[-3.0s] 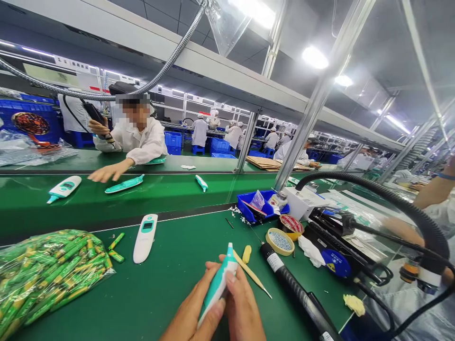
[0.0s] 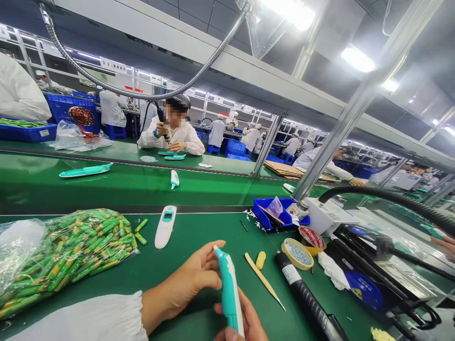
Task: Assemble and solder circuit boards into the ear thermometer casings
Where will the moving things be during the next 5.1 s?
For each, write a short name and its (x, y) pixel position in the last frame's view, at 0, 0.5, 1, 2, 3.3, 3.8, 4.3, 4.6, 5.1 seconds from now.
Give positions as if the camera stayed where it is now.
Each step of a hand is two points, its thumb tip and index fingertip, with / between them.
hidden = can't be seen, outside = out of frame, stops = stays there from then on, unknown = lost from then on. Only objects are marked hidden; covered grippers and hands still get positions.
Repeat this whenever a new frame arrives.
teal thermometer body with circuit board: (227, 292) (225, 299) (233, 295) (216, 250) (218, 299) (216, 309) (208, 328) outside outside
white thermometer front cover: (236, 294) (234, 298) (259, 277) hidden (219, 255) stops
pointed wooden stick tool: (264, 279) (264, 279) (264, 279) (264, 279) (264, 279) (264, 279) (264, 279) (258, 283) (290, 301)
left hand: (222, 283)/(228, 242) (213, 289)/(233, 259) (233, 340)/(238, 307) (231, 273)/(228, 261) (216, 265)/(219, 262) (224, 276)/(222, 305) (224, 302)/(220, 332) (220, 315)/(219, 336) (223, 333)/outside

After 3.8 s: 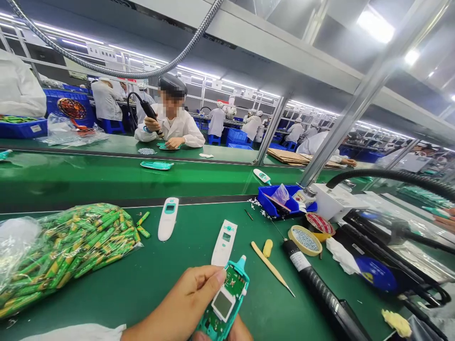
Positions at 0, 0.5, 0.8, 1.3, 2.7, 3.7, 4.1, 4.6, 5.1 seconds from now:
teal thermometer body with circuit board: (224, 302) (216, 320) (215, 337) outside outside stops
pointed wooden stick tool: (272, 268) (272, 268) (265, 270) (300, 288) outside outside outside outside outside
left hand: (231, 269)/(230, 296) (232, 294)/(230, 324) (228, 306)/(228, 324) (232, 323)/(235, 337) (232, 333)/outside (233, 332)/outside (233, 330)/outside stops

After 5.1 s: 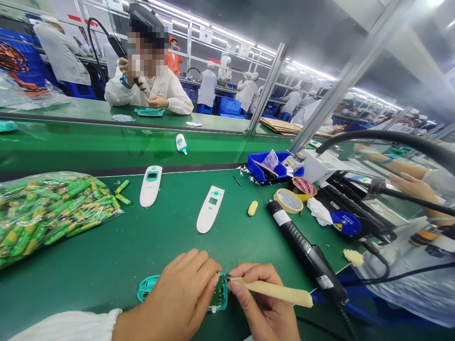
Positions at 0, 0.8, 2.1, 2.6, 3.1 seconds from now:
teal thermometer body with circuit board: (188, 292) (188, 291) (189, 292) (189, 290) (185, 260)
pointed wooden stick tool: (272, 291) (268, 291) (255, 282) (248, 279) (252, 226)
left hand: (215, 276)/(220, 285) (216, 274)/(220, 285) (209, 315)/(211, 284) (209, 314)/(211, 279) (183, 287)/(196, 244)
right hand: (238, 281)/(242, 283) (236, 281)/(239, 285) (224, 277)/(223, 279) (221, 276)/(219, 281) (245, 224)/(247, 196)

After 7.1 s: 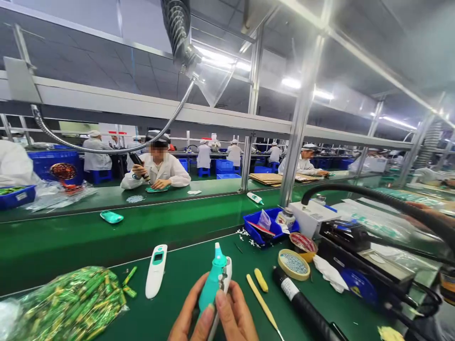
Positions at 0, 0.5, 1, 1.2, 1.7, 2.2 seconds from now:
teal thermometer body with circuit board: hidden (212, 295) (221, 310) (215, 300) (201, 290) (203, 292)
white thermometer front cover: hidden (219, 298) (227, 316) (221, 305) (206, 295) (208, 297)

